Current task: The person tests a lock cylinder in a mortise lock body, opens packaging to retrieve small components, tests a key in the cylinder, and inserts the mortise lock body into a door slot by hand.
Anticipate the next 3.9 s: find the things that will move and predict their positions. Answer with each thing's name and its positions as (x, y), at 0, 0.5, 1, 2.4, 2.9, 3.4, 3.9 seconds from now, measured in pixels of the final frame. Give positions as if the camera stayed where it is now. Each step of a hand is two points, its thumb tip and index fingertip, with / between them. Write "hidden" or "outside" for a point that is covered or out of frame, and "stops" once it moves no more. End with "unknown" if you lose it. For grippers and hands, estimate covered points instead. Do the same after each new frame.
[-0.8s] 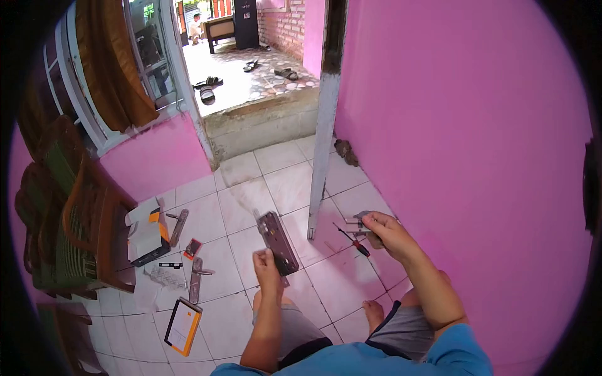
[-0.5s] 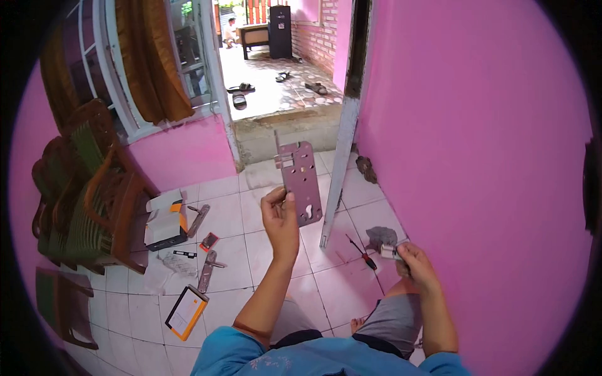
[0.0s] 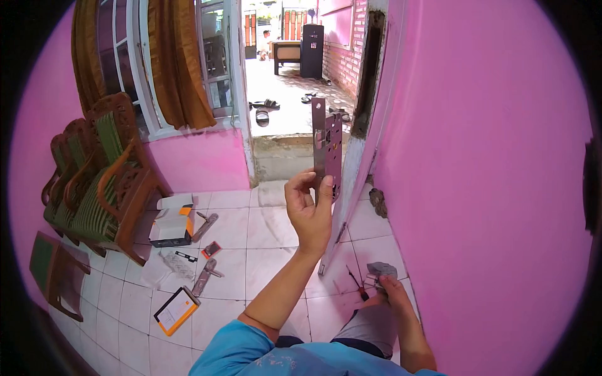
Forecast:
metal mortise lock body: (328, 153) (345, 144) (341, 133) (377, 69) (372, 61) stops
silver lock cylinder with keys: (378, 284) (365, 292) (361, 300) (360, 296) stops
left hand: (331, 182)/(311, 174) (331, 156)/(319, 146) (326, 144)/(310, 135) (381, 84)/(354, 73) (379, 83)/(354, 69) (379, 83)/(365, 71) (371, 80)/(360, 67)
right hand: (382, 275)/(379, 284) (369, 289)/(369, 295) (366, 293)/(364, 300) stops

